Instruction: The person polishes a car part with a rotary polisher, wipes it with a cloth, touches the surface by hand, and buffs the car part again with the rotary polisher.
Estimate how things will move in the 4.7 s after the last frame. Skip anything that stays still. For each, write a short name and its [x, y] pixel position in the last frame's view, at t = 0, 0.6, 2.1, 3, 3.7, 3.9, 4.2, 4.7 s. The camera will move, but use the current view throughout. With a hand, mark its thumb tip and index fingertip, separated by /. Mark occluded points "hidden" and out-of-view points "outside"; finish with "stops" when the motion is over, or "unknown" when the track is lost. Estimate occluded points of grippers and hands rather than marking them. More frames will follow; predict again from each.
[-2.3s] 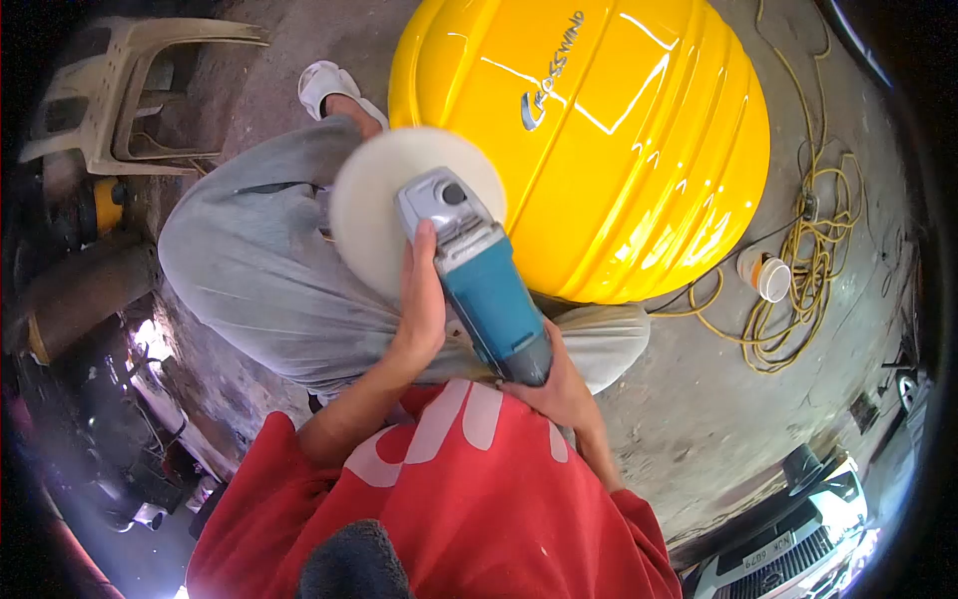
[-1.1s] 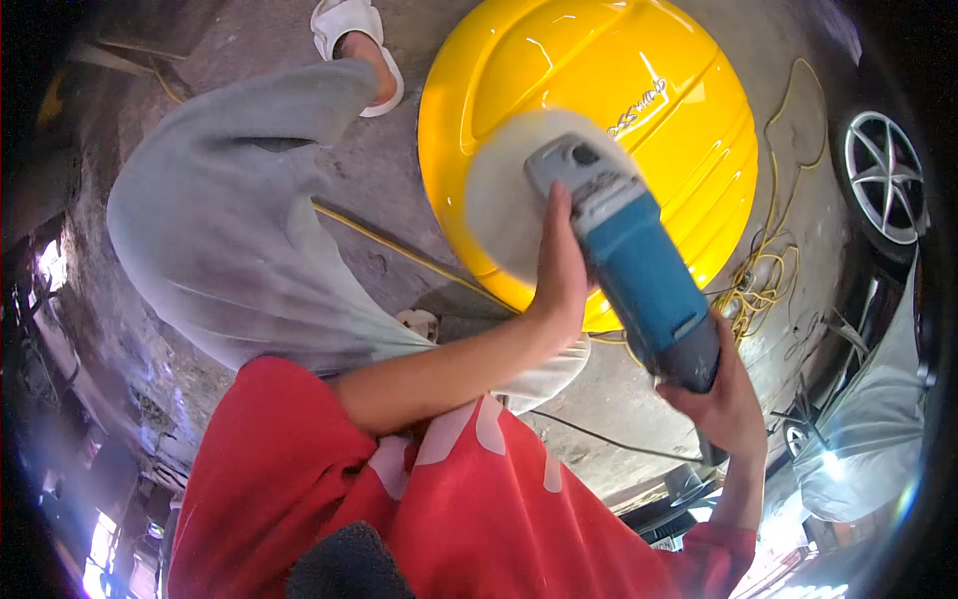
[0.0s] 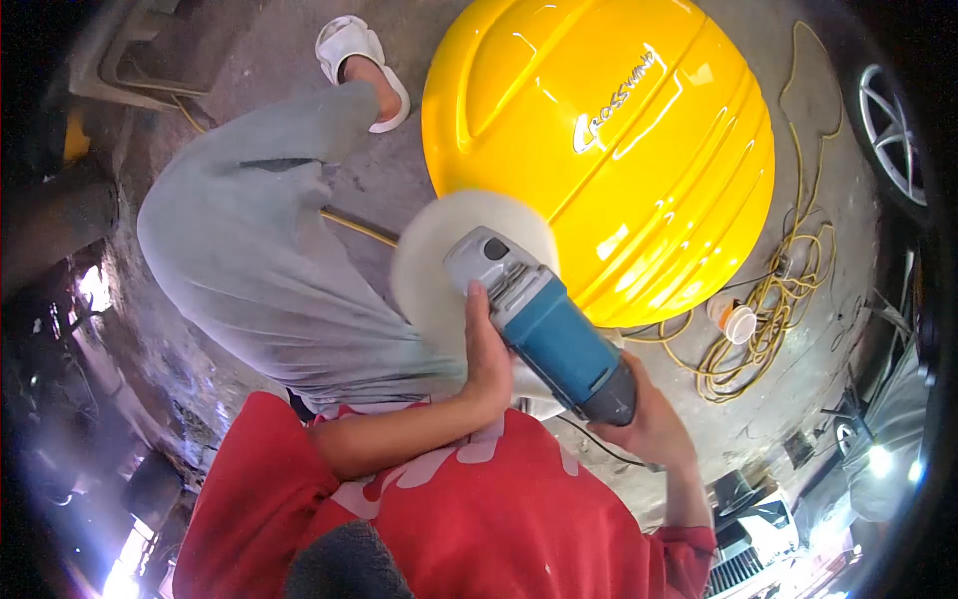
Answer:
blue rotary polisher with white pad: [522, 298] [528, 255] [578, 240] [571, 228] [527, 269] [532, 296] [607, 205] [562, 239]
left hand: [473, 279]/[506, 268] [520, 215]/[499, 197] [520, 211]/[549, 211] [560, 196]/[534, 202] [511, 239]/[499, 242] [484, 266]/[495, 255] [546, 181]/[586, 187] [495, 212]/[550, 207]
right hand: [592, 426]/[622, 346] [524, 386]/[557, 320] [605, 399]/[644, 324] [535, 380]/[567, 326] [539, 409]/[574, 350] [563, 434]/[599, 363] [645, 403]/[704, 317] [643, 416]/[693, 312]

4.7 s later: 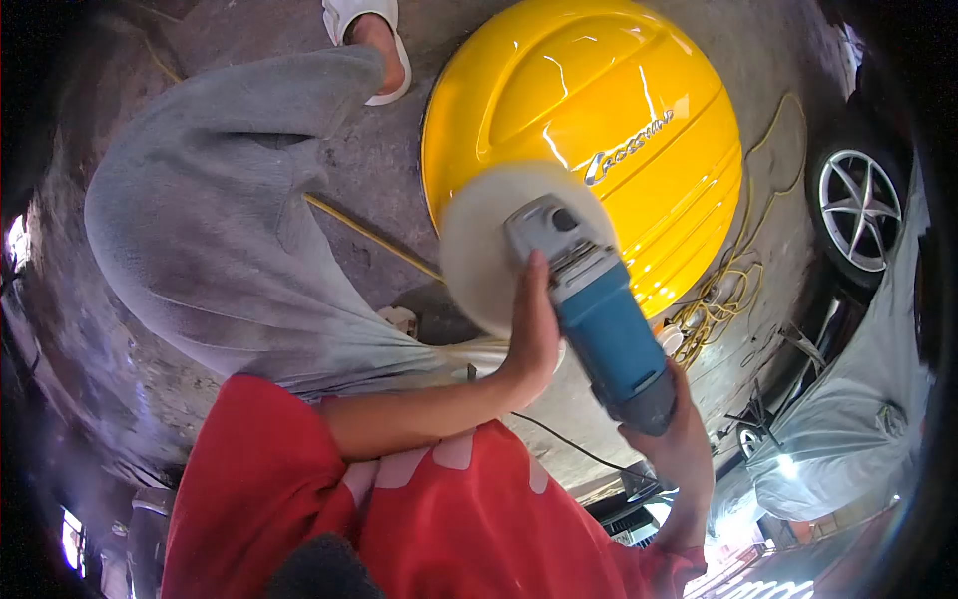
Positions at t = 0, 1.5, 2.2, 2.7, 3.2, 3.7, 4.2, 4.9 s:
blue rotary polisher with white pad: [581, 279] [651, 206] [580, 264] [565, 250] [569, 232] [573, 280] [618, 312] [557, 294]
left hand: [535, 247]/[569, 243] [607, 183]/[634, 191] [588, 243]/[558, 236] [596, 231]/[554, 211] [591, 216]/[544, 198] [572, 258]/[543, 248] [596, 280]/[603, 286] [547, 267]/[529, 260]
right hand: [626, 429]/[672, 353] [674, 377]/[715, 310] [550, 392]/[584, 337] [510, 373]/[539, 315] [507, 364]/[539, 309] [536, 409]/[570, 355] [607, 448]/[654, 394] [536, 427]/[574, 371]

